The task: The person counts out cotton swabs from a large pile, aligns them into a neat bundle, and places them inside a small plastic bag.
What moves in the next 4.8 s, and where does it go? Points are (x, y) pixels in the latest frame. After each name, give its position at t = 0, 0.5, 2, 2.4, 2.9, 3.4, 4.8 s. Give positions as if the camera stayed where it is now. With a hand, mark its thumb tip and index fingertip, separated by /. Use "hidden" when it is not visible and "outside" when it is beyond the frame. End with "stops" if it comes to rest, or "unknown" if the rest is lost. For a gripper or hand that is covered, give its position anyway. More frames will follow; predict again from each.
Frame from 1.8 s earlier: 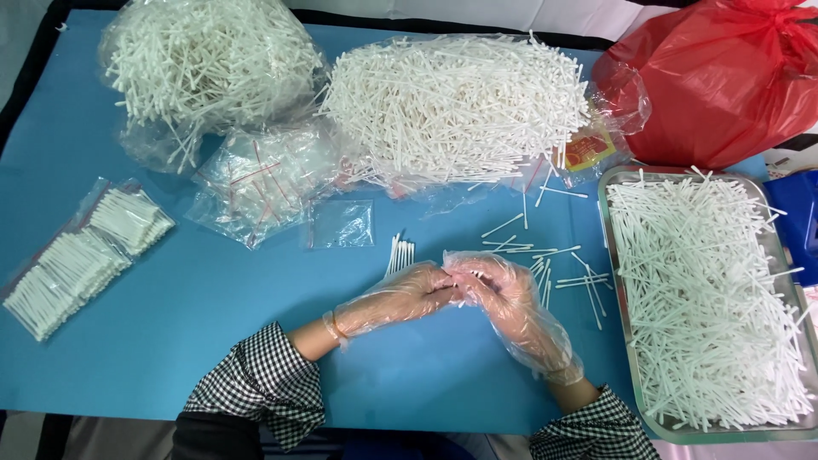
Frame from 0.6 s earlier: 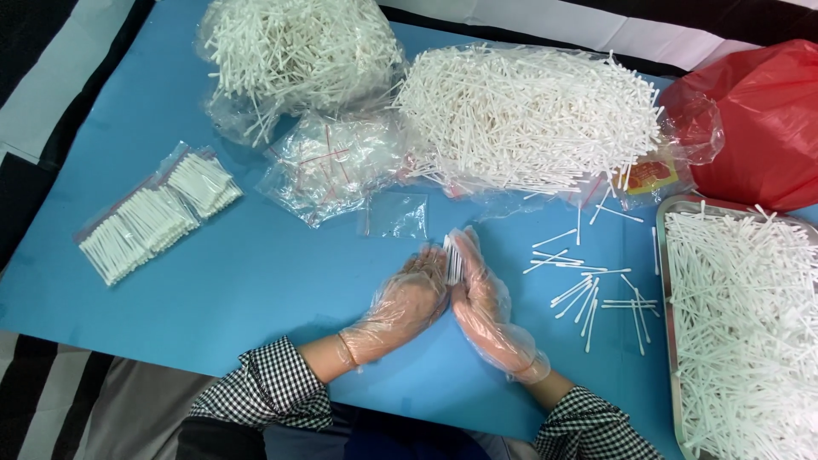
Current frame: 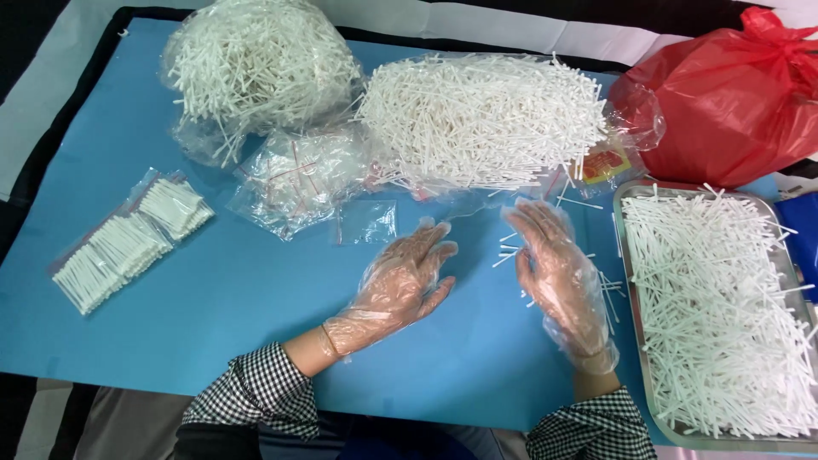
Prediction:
small bunch of a few cotton swabs: (509, 252) (538, 243) (484, 254) (476, 262) (469, 247) (477, 260) (441, 238)
left hand: (453, 279)/(453, 244) (530, 241)/(520, 235) (478, 265)/(482, 274) (479, 278)/(479, 291) (471, 265)/(479, 267) (472, 268)/(483, 281) (447, 236)/(456, 247)
right hand: (528, 248)/(506, 215) (548, 252)/(542, 222) (476, 263)/(486, 263) (482, 259)/(492, 250) (510, 244)/(516, 234) (492, 252)/(492, 228) (477, 286)/(488, 283)

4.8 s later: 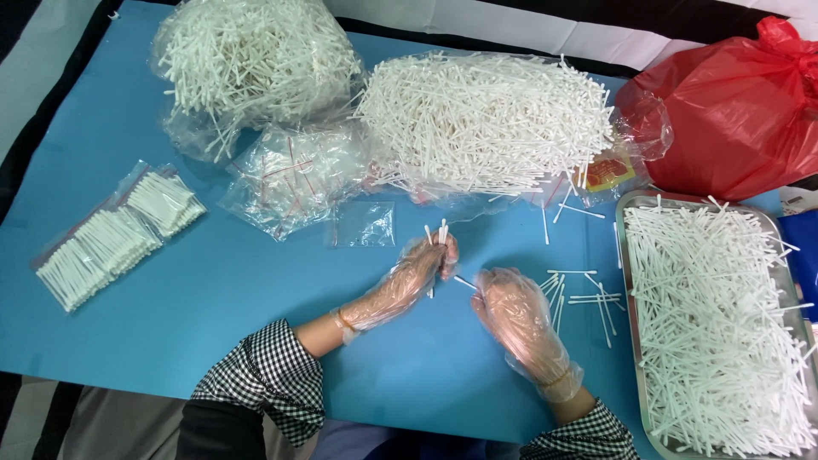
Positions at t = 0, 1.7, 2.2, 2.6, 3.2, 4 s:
small bunch of a few cotton swabs: (438, 247) hidden hidden (448, 295) (440, 271) (437, 282)
left hand: (445, 246)/(454, 258) (463, 314)/(480, 309) (478, 314)/(480, 319) (443, 299)/(451, 291) (432, 292)/(424, 262) (416, 267)/(412, 248)
right hand: (474, 296)/(485, 293) (494, 323)/(472, 294) (463, 310)/(444, 296) (459, 278)/(447, 273) (453, 256)/(443, 254) (442, 252)/(434, 234)

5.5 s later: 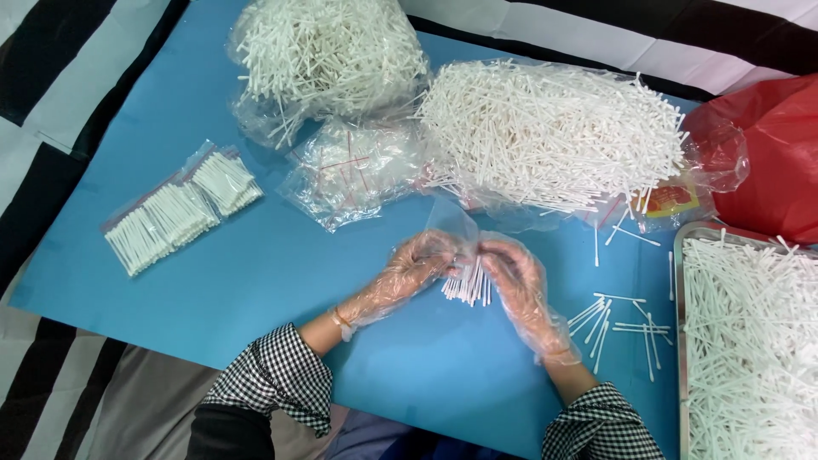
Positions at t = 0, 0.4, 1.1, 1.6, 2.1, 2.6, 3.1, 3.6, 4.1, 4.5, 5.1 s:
bundle of white cotton swabs: (468, 281) (468, 281) (468, 281) (478, 278) (475, 285) (473, 300) (474, 313) (478, 318) hidden hidden hidden
small clear zip bag: (451, 230) (483, 235) (453, 262) (442, 255) (416, 252) (412, 256) stops
left hand: (458, 254)/(461, 248) (449, 263)/(442, 217) (468, 294)/(476, 240) (462, 283)/(467, 245) (462, 296)/(453, 226) (461, 308)/(463, 299) (471, 317)/(465, 308) (478, 331)/(468, 313) (500, 307)/(491, 287) (482, 296)/(480, 252) (467, 304)/(474, 218)
right hand: (477, 254)/(479, 236) (517, 240)/(528, 228) (476, 271)/(487, 259) (488, 258)/(487, 247) (490, 289)/(464, 259) (486, 304)/(485, 304) (479, 318)/(487, 317) (486, 324)/(493, 324) (455, 309)/(455, 277) (452, 299)/(446, 274) (468, 291)/(457, 271)

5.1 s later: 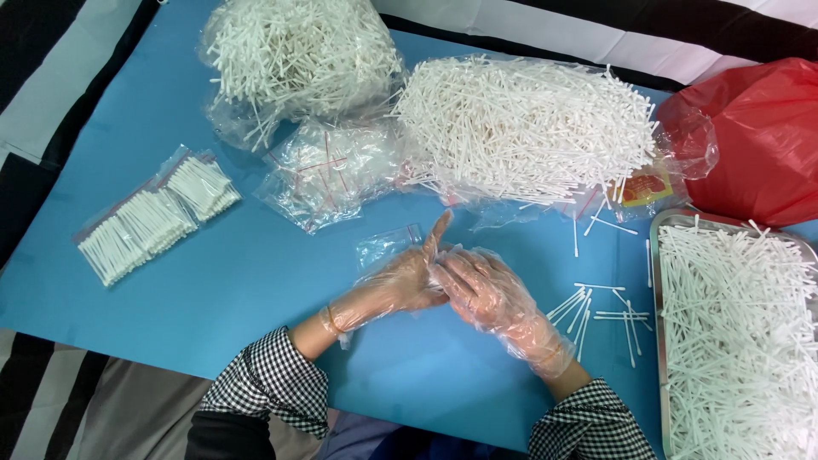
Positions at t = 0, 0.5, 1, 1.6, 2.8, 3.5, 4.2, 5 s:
small clear zip bag: (389, 250) (399, 248) (422, 240) (442, 251) (452, 252) (453, 253) (455, 257) (452, 250)
left hand: (446, 298)/(450, 212) (433, 282)/(417, 214) (440, 265)/(432, 216) (456, 272)/(460, 235) (461, 263)/(452, 248) (454, 254)/(444, 260) (458, 271)/(454, 268) (461, 264)/(450, 259)
right hand: (446, 285)/(434, 265) (476, 264)/(477, 247) (482, 261)/(475, 249) (470, 262)/(467, 254) (467, 250)/(474, 233) (456, 256)/(463, 233) (456, 256)/(474, 240) (466, 253)/(472, 236)

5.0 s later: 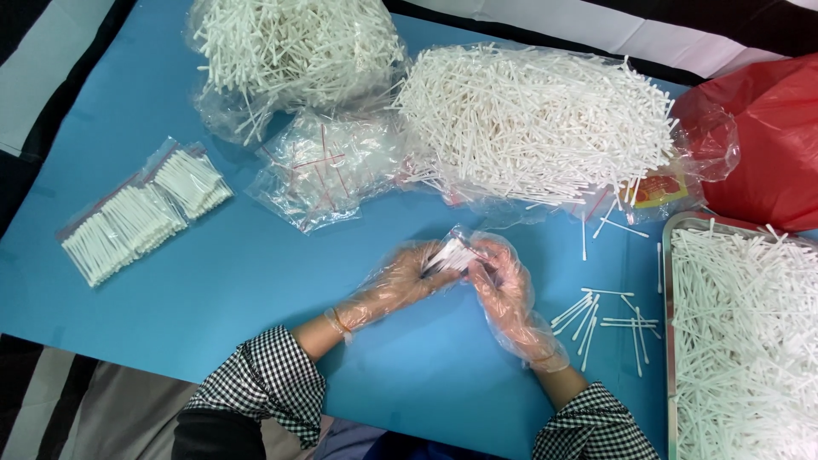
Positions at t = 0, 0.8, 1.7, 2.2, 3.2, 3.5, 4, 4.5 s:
bundle of white cotton swabs: (451, 257) (451, 260) (453, 275) (453, 283) (447, 277) (444, 281) (448, 291) (445, 298)
small clear zip bag: (451, 254) (451, 257) (453, 271) (453, 279) (448, 272) (445, 277) (449, 285) (445, 293)
left hand: (461, 273)/(450, 266) (460, 267)/(447, 280) (464, 273)/(454, 281) (451, 274)/(452, 283) (452, 256)/(454, 259) (451, 246)/(450, 249) (454, 255)/(444, 264) (453, 261)/(448, 269)

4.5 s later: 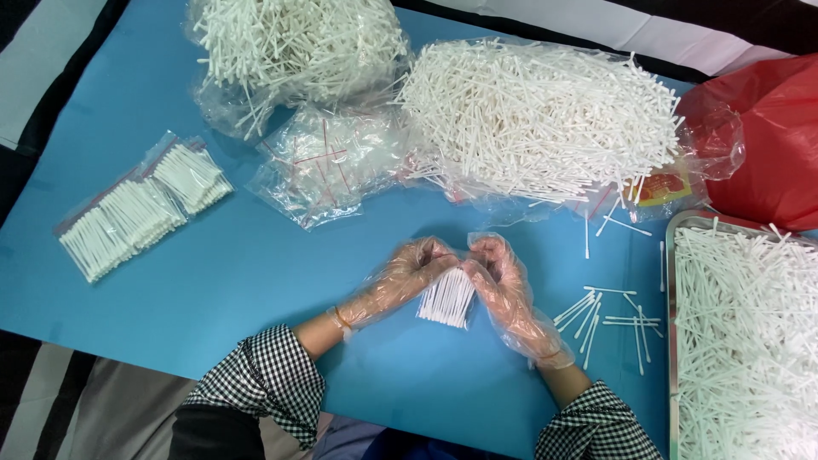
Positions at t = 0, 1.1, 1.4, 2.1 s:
bundle of white cotton swabs: (447, 296) (443, 287) (442, 293) (450, 276)
small clear zip bag: (447, 291) (444, 284) (443, 288) (451, 270)
left hand: (457, 259)/(452, 268) (447, 241)/(443, 259) (450, 250)/(443, 267) (446, 264)/(446, 271)
right hand: (470, 265)/(477, 249) (474, 257)/(482, 244) (474, 260)/(481, 245) (467, 266)/(449, 258)

